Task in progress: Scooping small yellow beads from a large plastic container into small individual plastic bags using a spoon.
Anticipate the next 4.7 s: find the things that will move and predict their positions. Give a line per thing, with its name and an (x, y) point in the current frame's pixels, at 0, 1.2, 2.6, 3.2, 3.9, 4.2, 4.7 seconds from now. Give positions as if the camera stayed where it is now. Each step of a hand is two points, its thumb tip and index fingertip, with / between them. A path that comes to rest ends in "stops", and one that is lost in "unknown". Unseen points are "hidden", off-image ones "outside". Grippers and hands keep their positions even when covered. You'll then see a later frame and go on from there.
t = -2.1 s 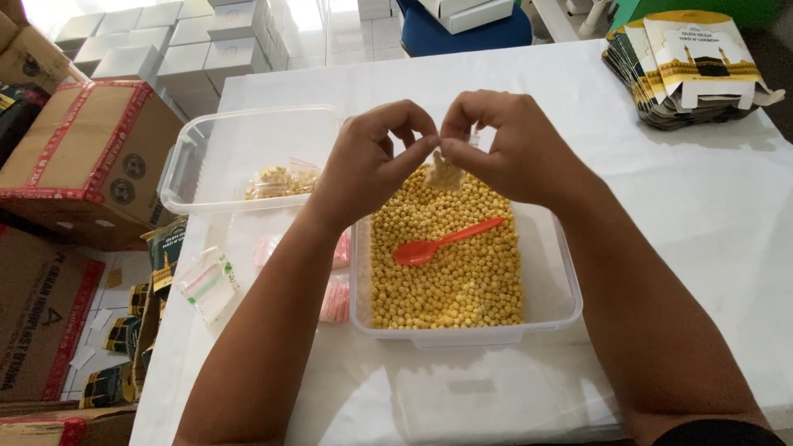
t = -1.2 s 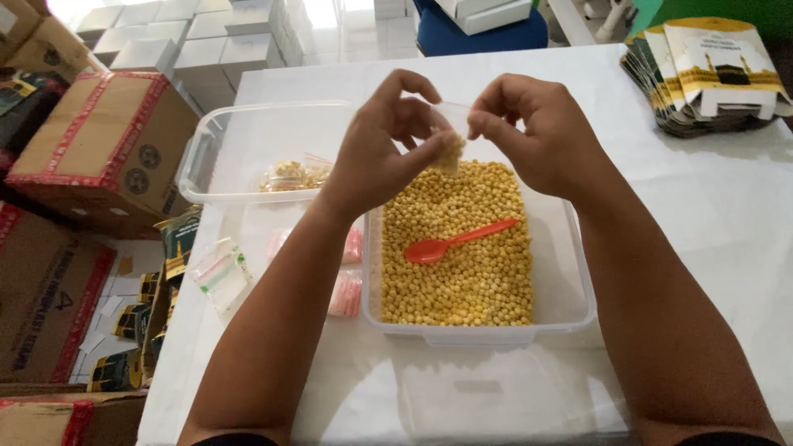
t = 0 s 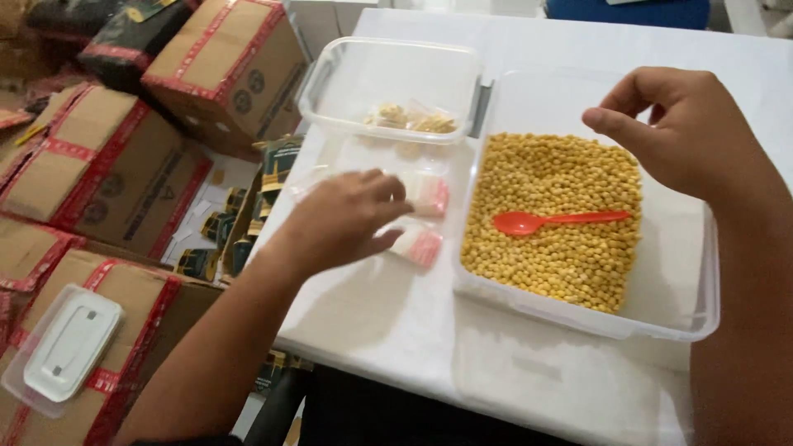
small clear zip bag: hidden (560, 115) (581, 130) (580, 135) (593, 106) (593, 114) (591, 121)
left hand: (399, 228)/(406, 209) (532, 116)/(548, 87) (588, 110)/(570, 134) (574, 130)/(568, 137) (598, 142)/(611, 84) (602, 142)/(617, 89) (607, 142)/(612, 104)
right hand: (586, 119)/(606, 129) (575, 148)/(584, 116) (571, 128)/(582, 129) (584, 126)/(596, 136) (590, 119)/(603, 112) (595, 114)/(603, 120) (593, 123)/(606, 119)

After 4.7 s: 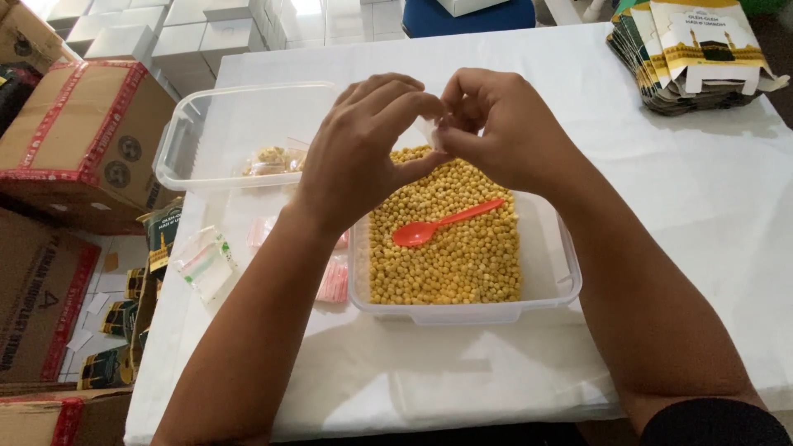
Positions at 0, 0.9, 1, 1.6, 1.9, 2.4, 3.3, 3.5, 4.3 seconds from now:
red plastic spoon: (442, 223) (442, 223) (442, 223) (443, 221) (453, 237) (452, 232) (492, 172) (525, 129) (502, 107)
small clear zip bag: (432, 134) (433, 138) (425, 137) (426, 116) (426, 122) (427, 123) (412, 131) (413, 134) (416, 141)
left hand: (452, 149)/(440, 116) (444, 152)/(451, 114) (441, 153)/(448, 114) (441, 123)/(430, 97) (440, 128)/(428, 103) (437, 133)/(429, 105) (439, 140)/(432, 105) (442, 149)/(437, 113) (446, 153)/(439, 117)
right hand: (437, 134)/(445, 129) (436, 136)/(451, 134) (435, 137)/(449, 133) (450, 197)/(448, 202) (457, 212)/(462, 215) (464, 215)/(466, 220) (502, 161)/(508, 173) (537, 119)/(545, 131) (520, 85)/(548, 95)

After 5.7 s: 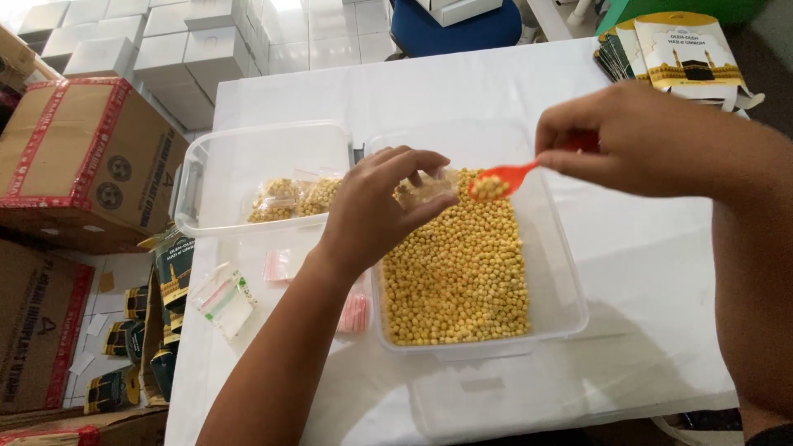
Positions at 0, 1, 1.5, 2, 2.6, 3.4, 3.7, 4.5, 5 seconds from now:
red plastic spoon: (529, 167) (500, 166) (477, 240) (480, 244) (527, 163) (509, 168) (463, 254) (454, 247) (454, 247)
small clear zip bag: (426, 188) (434, 196) (428, 179) (422, 165) (430, 188) (429, 187) (432, 190) (434, 180) (445, 187)
left hand: (457, 201)/(445, 168) (463, 210)/(447, 178) (443, 166)/(437, 148) (439, 166)/(432, 141) (457, 199)/(445, 165) (457, 198)/(442, 171) (447, 199)/(443, 165) (425, 159)/(426, 157) (436, 161)/(438, 164)
right hand: (543, 167)/(550, 175) (532, 163)/(561, 175) (488, 230)/(491, 238) (489, 235)/(485, 236) (539, 162)/(550, 173) (531, 170)/(544, 190) (467, 251)/(468, 233) (453, 159)/(458, 165) (452, 167)/(457, 168)

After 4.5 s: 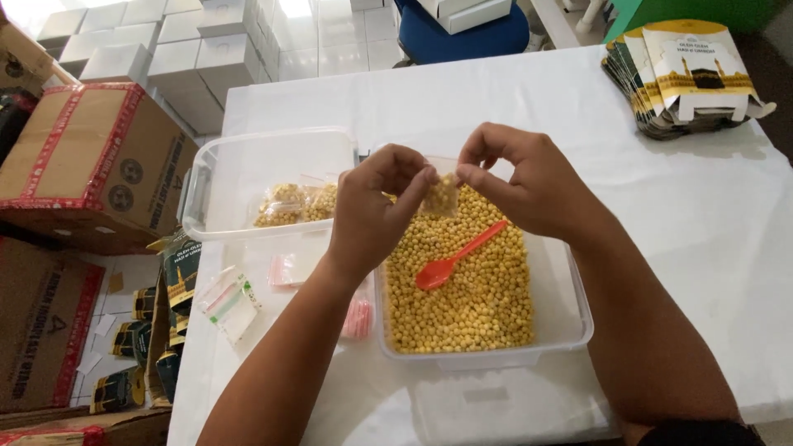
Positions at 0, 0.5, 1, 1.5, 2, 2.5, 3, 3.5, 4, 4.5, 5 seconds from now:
small clear zip bag: (440, 190) (450, 197) (443, 198) (325, 139) (326, 196) stops
small clear zip bag: hidden hidden hidden hidden hidden hidden (270, 276) (455, 209) (453, 197) (453, 185) (450, 190)
left hand: (431, 170)/(431, 167) (441, 172)/(444, 175) (431, 173)/(433, 177) (340, 156)/(302, 88) (302, 198)/(299, 194) (282, 289)/(286, 277) (259, 268)/(269, 264) (446, 212)/(452, 167) (452, 189)/(456, 155) (462, 181)/(443, 191) (453, 179)/(449, 191)
right hand: (459, 170)/(463, 176) (458, 178)/(462, 178) (465, 174)/(472, 179) (460, 160)/(471, 171) (457, 171)/(470, 176) (453, 179)/(467, 182) (453, 178)/(464, 181) (459, 198)/(460, 185) (469, 189)/(468, 195) (457, 189)/(464, 195) (449, 186)/(452, 205)

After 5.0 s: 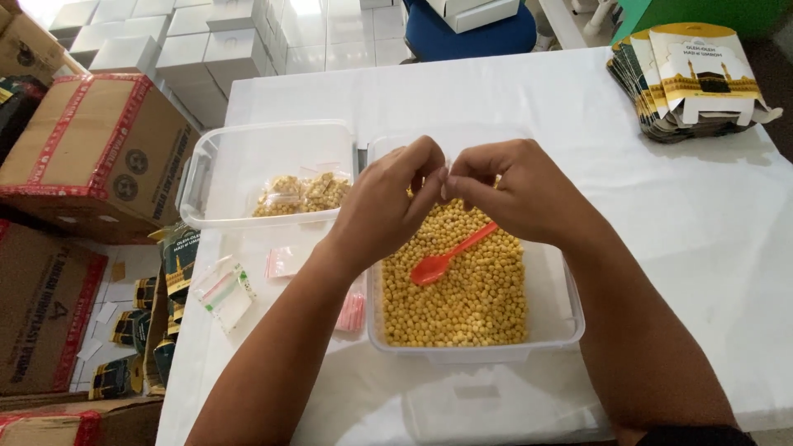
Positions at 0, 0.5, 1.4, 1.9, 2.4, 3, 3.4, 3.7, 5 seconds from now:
red plastic spoon: (454, 251) (454, 251) (454, 251) (454, 251) (454, 251) (438, 235) (444, 278) (464, 261) (473, 188)
small clear zip bag: (445, 183) (447, 186) (455, 172) (459, 171) (455, 164) (441, 156) (432, 155) (433, 161) (442, 200)
left hand: (448, 172)/(444, 184) (436, 187)/(435, 191) (459, 192)/(471, 143) (470, 188)/(472, 147) (469, 189)/(455, 147) (450, 173)/(442, 138) (446, 168)/(438, 133) (453, 176)/(443, 137) (471, 215)/(468, 182)
right hand: (444, 179)/(447, 199) (446, 178)/(464, 207) (455, 168)/(471, 194) (453, 169)/(494, 193) (498, 149)/(494, 185) (451, 228)/(453, 236) (455, 266)/(455, 276) (471, 253)/(474, 261) (489, 186)/(496, 195)

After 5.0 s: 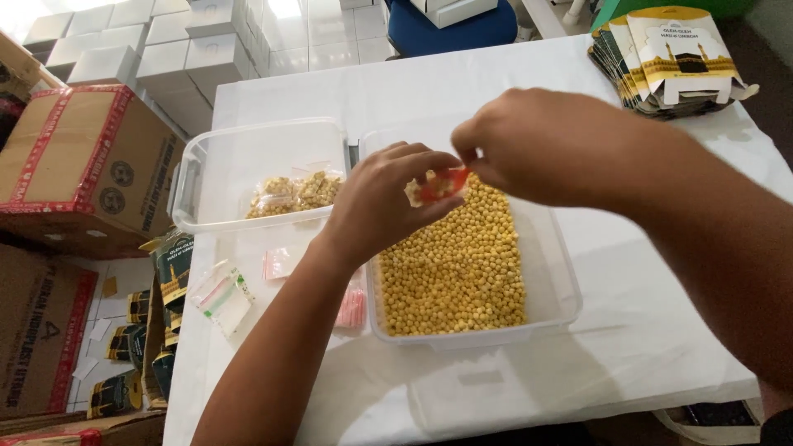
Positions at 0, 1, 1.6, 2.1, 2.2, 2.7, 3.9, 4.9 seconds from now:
red plastic spoon: (462, 173) (441, 272) (476, 233) (532, 154) (532, 142) (508, 151) (466, 249) (513, 158)
small clear zip bag: (432, 187) (422, 148) (426, 147) (425, 170) (425, 172) (428, 178) (430, 153) (431, 184)
left hand: (462, 200)/(457, 168) (432, 146)/(424, 120) (437, 155)/(430, 127) (447, 182)/(446, 147) (452, 186)/(448, 150) (458, 191)/(452, 159) (439, 157)/(432, 123) (455, 195)/(457, 164)
right hand: (477, 170)/(485, 179) (453, 259)/(456, 267) (486, 226)/(489, 236) (548, 156)/(554, 161) (548, 143)/(553, 150) (529, 143)/(540, 161) (477, 242)/(476, 250) (522, 157)/(541, 169)

